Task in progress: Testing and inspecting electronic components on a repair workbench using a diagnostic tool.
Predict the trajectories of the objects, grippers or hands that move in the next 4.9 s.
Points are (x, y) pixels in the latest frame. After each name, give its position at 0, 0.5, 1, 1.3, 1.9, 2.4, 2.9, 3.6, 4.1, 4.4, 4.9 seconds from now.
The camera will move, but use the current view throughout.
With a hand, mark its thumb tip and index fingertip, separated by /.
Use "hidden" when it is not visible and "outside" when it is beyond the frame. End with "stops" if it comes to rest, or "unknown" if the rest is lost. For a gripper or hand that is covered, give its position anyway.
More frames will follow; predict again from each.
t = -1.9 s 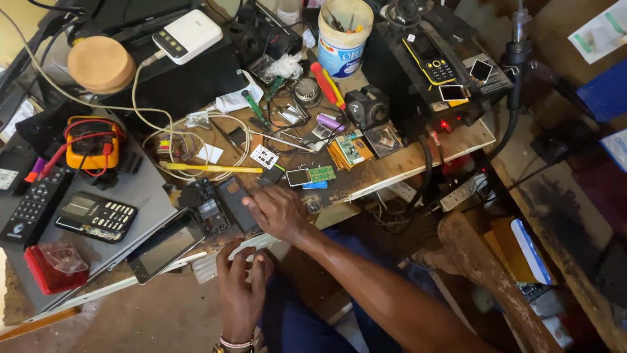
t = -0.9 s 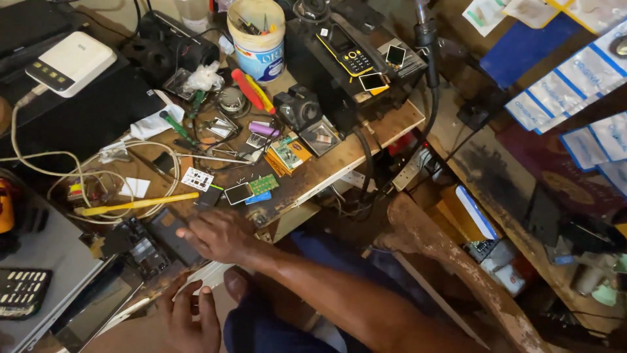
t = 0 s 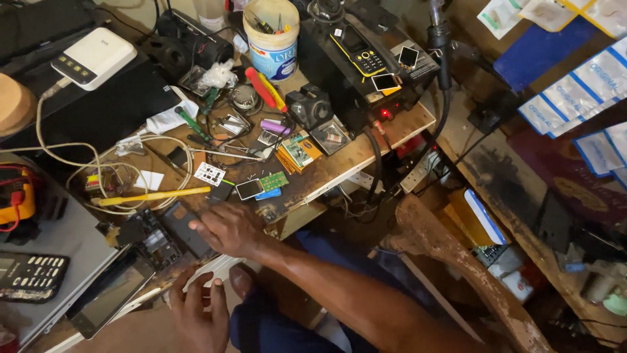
left hand: (217, 281)/(213, 275) (217, 281)/(213, 274) (217, 282)/(214, 275) (216, 282)/(216, 278) (217, 282)/(216, 277) (217, 283)/(216, 276) (218, 282)/(219, 277) (221, 281)/(225, 280) stops
right hand: (194, 225)/(203, 218) (194, 226)/(204, 222) (194, 226)/(208, 226) (194, 226)/(206, 224) (194, 226)/(210, 226) (194, 225)/(208, 224) (196, 225)/(206, 221) (200, 223)/(215, 226) stops

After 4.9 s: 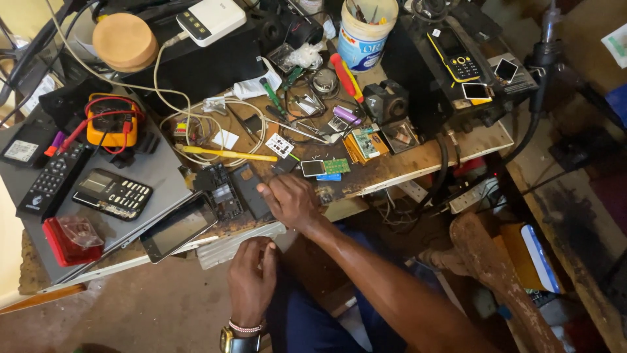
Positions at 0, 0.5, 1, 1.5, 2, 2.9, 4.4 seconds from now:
left hand: (270, 245)/(271, 245) (269, 245)/(270, 243) (270, 244)/(270, 241) (258, 240)/(255, 237) (244, 239)/(246, 239) (239, 242)/(243, 242) (214, 323)/(220, 320)
right hand: (261, 188)/(276, 196) (263, 188)/(275, 196) (264, 187)/(276, 194) (260, 186)/(276, 196) (260, 185)/(277, 195) (262, 183)/(278, 194) (264, 166)/(280, 171)

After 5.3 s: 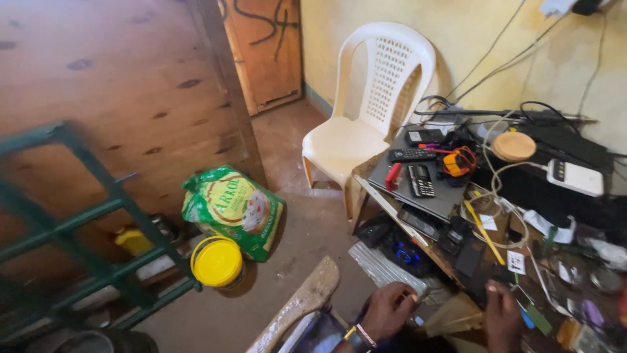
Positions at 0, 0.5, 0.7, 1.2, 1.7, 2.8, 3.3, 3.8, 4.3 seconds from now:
left hand: (412, 298)/(413, 299) (419, 305)/(420, 305) (425, 309)/(424, 310) (445, 323)/(449, 323) (479, 324)/(483, 314) (503, 313)/(509, 313) (499, 319)/(506, 316) stops
right hand: (494, 290)/(490, 285) (491, 288)/(490, 283) (490, 290)/(487, 285) (487, 287)/(486, 287) (489, 285)/(487, 288) (549, 330)/(552, 323) (532, 332)/(540, 318) (538, 337)/(542, 320) (550, 332)/(558, 325)

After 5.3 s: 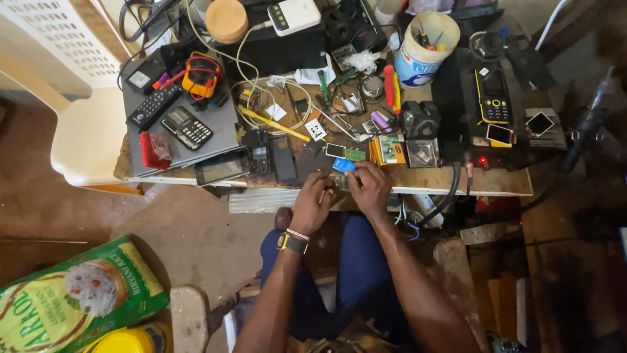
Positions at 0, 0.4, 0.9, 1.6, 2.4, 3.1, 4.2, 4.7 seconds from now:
blue and white phone battery: (344, 166) (342, 166) (341, 167) (347, 166) (348, 170) (357, 166) (340, 241) (344, 239)
red universal battery charger with clear clip: (155, 150) (155, 150) (155, 150) (155, 150) (146, 143) (299, 247) (297, 281) (289, 299)
left hand: (330, 191)/(330, 186) (332, 191)/(331, 186) (334, 192)/(333, 188) (333, 191)/(334, 185) (172, 145)/(141, 149) (287, 247)/(284, 243) (262, 277)/(291, 261) (252, 291)/(290, 277)
right hand: (348, 170)/(354, 174) (346, 172)/(353, 170) (339, 179)/(348, 170) (351, 168)/(353, 164) (359, 169)/(355, 172) (367, 165)/(362, 167) (359, 236)/(345, 234) (351, 252)/(347, 228)

